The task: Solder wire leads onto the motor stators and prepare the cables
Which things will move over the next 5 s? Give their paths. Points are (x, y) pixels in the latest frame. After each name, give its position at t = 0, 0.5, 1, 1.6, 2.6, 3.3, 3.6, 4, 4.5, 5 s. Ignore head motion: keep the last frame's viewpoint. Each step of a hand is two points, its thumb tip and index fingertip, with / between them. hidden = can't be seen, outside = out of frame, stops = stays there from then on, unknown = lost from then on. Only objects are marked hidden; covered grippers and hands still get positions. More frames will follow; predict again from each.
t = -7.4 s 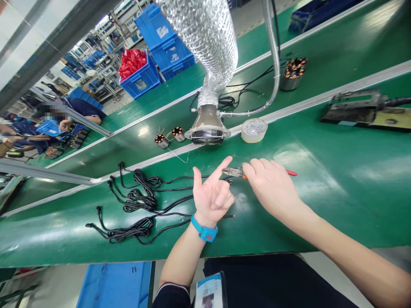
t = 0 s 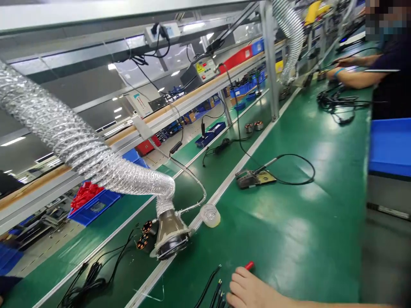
red-handled pliers: (248, 268) (241, 278) (247, 295) outside stops
copper-wound motor stator: hidden hidden (242, 236) (232, 229) stops
copper-wound motor stator: hidden hidden (259, 256) (255, 241) stops
right hand: (235, 298)/(236, 305) outside outside (234, 273)/(229, 272) (219, 288)/(218, 293) (213, 285)/(213, 293) (214, 281)/(214, 288) (211, 291)/(209, 294) outside outside

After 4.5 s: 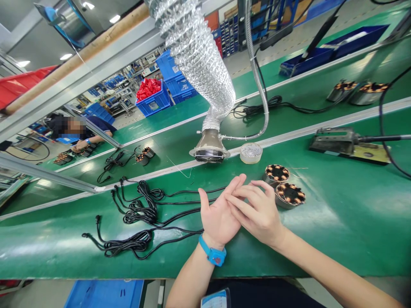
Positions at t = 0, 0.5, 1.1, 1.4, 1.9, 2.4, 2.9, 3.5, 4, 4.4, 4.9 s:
right hand: (233, 201)/(228, 198) (232, 205)/(225, 199) (231, 207)/(225, 202) (239, 199)/(233, 197) (239, 196)/(235, 197) (239, 195)/(235, 195) (239, 194)/(237, 194) (238, 195)/(236, 196) (239, 191)/(238, 193) (236, 193)/(235, 193) (237, 190)/(236, 190)

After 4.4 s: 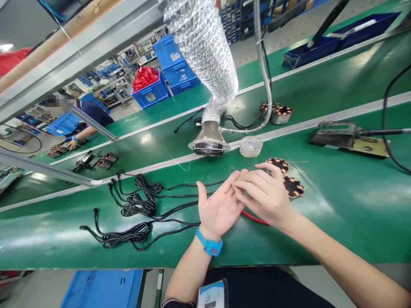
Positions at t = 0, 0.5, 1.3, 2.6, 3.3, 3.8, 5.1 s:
copper-wound motor stator: (293, 187) (293, 187) (293, 187) (293, 187) (293, 187) (293, 187) (288, 175)
left hand: (201, 180)/(239, 171) (199, 180)/(238, 172) (204, 177)/(222, 170) (205, 178)/(216, 188) (202, 179)/(211, 202) (200, 178)/(229, 168) (262, 205)/(261, 210)
right hand: (237, 185)/(236, 186) (238, 183)/(237, 183) (246, 190)/(244, 187) (250, 198)/(248, 195) (230, 204)/(226, 198) (248, 197)/(244, 193) (284, 183)/(286, 163)

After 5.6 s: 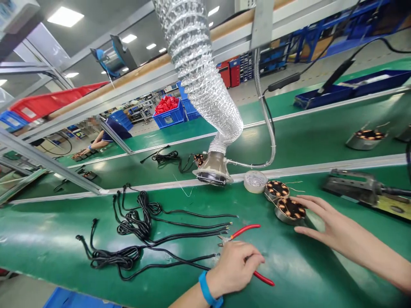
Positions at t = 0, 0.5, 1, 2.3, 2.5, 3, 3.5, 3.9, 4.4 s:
copper-wound motor stator: (366, 139) (366, 139) (366, 139) (360, 149) (330, 150) (317, 151) hidden hidden hidden
copper-wound motor stator: (406, 133) (406, 133) (406, 133) (406, 133) (406, 133) (406, 133) (378, 145) (383, 148) (366, 188)
left hand: (262, 255)/(264, 267) (208, 215)/(238, 209) (204, 214)/(237, 210) (360, 141)/(345, 152) (330, 154)/(332, 149) (315, 150)/(322, 141) (332, 156)/(331, 149) (339, 152)/(324, 151) (326, 185)/(309, 180)
right hand: (294, 223)/(289, 199) (319, 193)/(317, 186) (351, 206)/(352, 201) (343, 200)/(336, 199) (344, 202)/(336, 199) (339, 204)/(332, 202) (337, 205)/(328, 204) (342, 203)/(332, 201) (364, 197)/(361, 193)

